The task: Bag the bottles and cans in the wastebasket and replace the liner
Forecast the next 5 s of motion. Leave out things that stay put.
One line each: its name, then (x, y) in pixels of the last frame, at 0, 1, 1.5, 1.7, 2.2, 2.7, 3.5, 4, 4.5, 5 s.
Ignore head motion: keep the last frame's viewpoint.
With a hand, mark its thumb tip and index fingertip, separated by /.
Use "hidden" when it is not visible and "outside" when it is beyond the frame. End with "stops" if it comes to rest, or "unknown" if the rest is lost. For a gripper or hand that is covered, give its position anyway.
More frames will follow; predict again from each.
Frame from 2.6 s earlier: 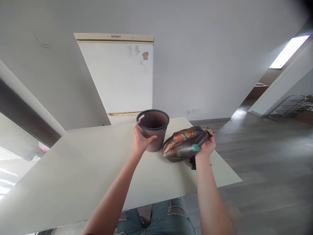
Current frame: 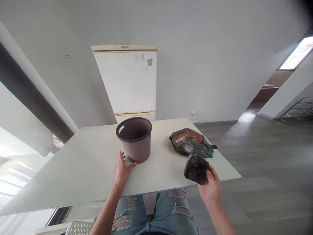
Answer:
empty black bin liner: (197, 169) (148, 172) (153, 180) (150, 183) (146, 206) (141, 200) (149, 182) (147, 185) (136, 192) (139, 199)
left hand: (135, 161)/(120, 150) (134, 169)/(133, 171) (147, 180)/(144, 185) (137, 176)/(134, 180) (114, 168)/(120, 162) (146, 184)/(140, 172) (116, 184)/(117, 176) (145, 234)/(160, 208) (138, 202)/(139, 200) (116, 199)/(121, 187)
right hand: (207, 170)/(206, 168) (175, 174)/(178, 168) (161, 181)/(157, 179) (170, 183)/(166, 185) (214, 231)/(192, 224) (149, 195)/(148, 183) unknown

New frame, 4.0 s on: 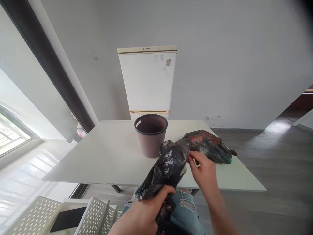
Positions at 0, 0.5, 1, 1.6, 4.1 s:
empty black bin liner: (165, 171) (156, 174) (158, 181) (158, 166) (166, 164)
left hand: (160, 215)/(175, 195) (155, 185)/(156, 184) (135, 180)/(140, 171) (132, 162)/(129, 155) (190, 224)/(196, 206)
right hand: (187, 156)/(186, 149) (162, 179)/(154, 178) (185, 163)/(181, 161) (167, 180)/(165, 176) (159, 136)/(156, 133)

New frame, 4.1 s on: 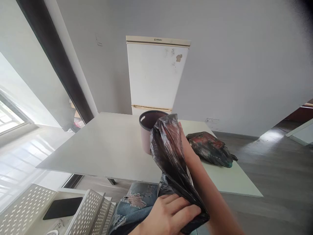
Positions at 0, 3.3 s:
empty black bin liner: (171, 163) (172, 143)
left hand: (194, 227)/(202, 210) (151, 152)/(156, 141)

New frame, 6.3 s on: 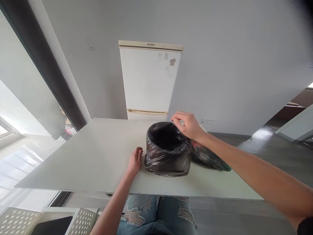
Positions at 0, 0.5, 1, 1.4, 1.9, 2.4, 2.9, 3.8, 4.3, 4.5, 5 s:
mauve plastic wastebasket: (167, 148) (167, 148) (167, 148) (167, 148) (167, 148) (165, 148) (163, 152) (164, 148) (168, 139) (167, 139) (167, 134)
empty black bin liner: (168, 149) (165, 149) (161, 149) (160, 148) (162, 147) (164, 146) (163, 148) (165, 146) (167, 136) (166, 136) (165, 132)
left hand: (142, 149)/(144, 151) (143, 154)/(145, 156) (135, 150)/(138, 151) (135, 150)/(137, 151) (134, 152)/(135, 152) (143, 160)/(138, 138) (155, 176)/(146, 154) (150, 169)/(153, 164) (151, 171)/(157, 172) (150, 172)/(157, 175) (149, 174)/(157, 176)

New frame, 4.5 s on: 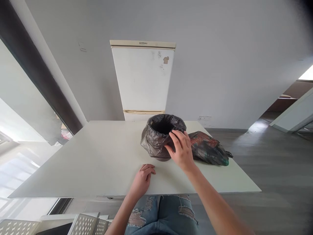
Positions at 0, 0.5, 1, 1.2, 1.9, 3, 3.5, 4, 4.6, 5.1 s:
mauve plastic wastebasket: (163, 138) (164, 133) (177, 123) (185, 123) (189, 123) stops
black bag of bottles and cans: (208, 148) (208, 148) (208, 148) (208, 148) (208, 148) (152, 139) (154, 130) stops
empty black bin liner: (162, 136) (162, 132) (177, 116) (187, 118) (190, 119) stops
left hand: (149, 173)/(156, 176) (148, 175)/(156, 177) (145, 177)/(156, 177) (145, 177)/(155, 177) (148, 173)/(155, 176) (149, 155)/(151, 153) (143, 137)/(145, 139) (146, 138)/(147, 139) (144, 137)/(145, 135) (147, 139)/(147, 138)
right hand: (170, 146)/(169, 135) (167, 135)/(165, 126) (183, 118)/(181, 115) (193, 118)/(190, 115) unknown

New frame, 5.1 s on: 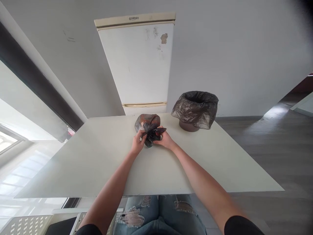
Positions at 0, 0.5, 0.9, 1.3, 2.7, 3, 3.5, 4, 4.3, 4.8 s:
left hand: (146, 135)/(146, 135) (141, 132)/(142, 132) (138, 133)/(138, 130) (150, 137)/(151, 135) (144, 133)/(146, 133) (152, 138)/(153, 136) (137, 131)/(139, 131) (134, 131)/(135, 130) stops
right hand: (153, 142)/(155, 131) (161, 134)/(161, 129) (164, 130)/(163, 129) (154, 135)/(156, 137) (161, 131)/(159, 132) (160, 133)/(156, 135) (170, 129)/(168, 131) (170, 129)/(170, 127) (152, 141)/(145, 143) (153, 136)/(157, 136)

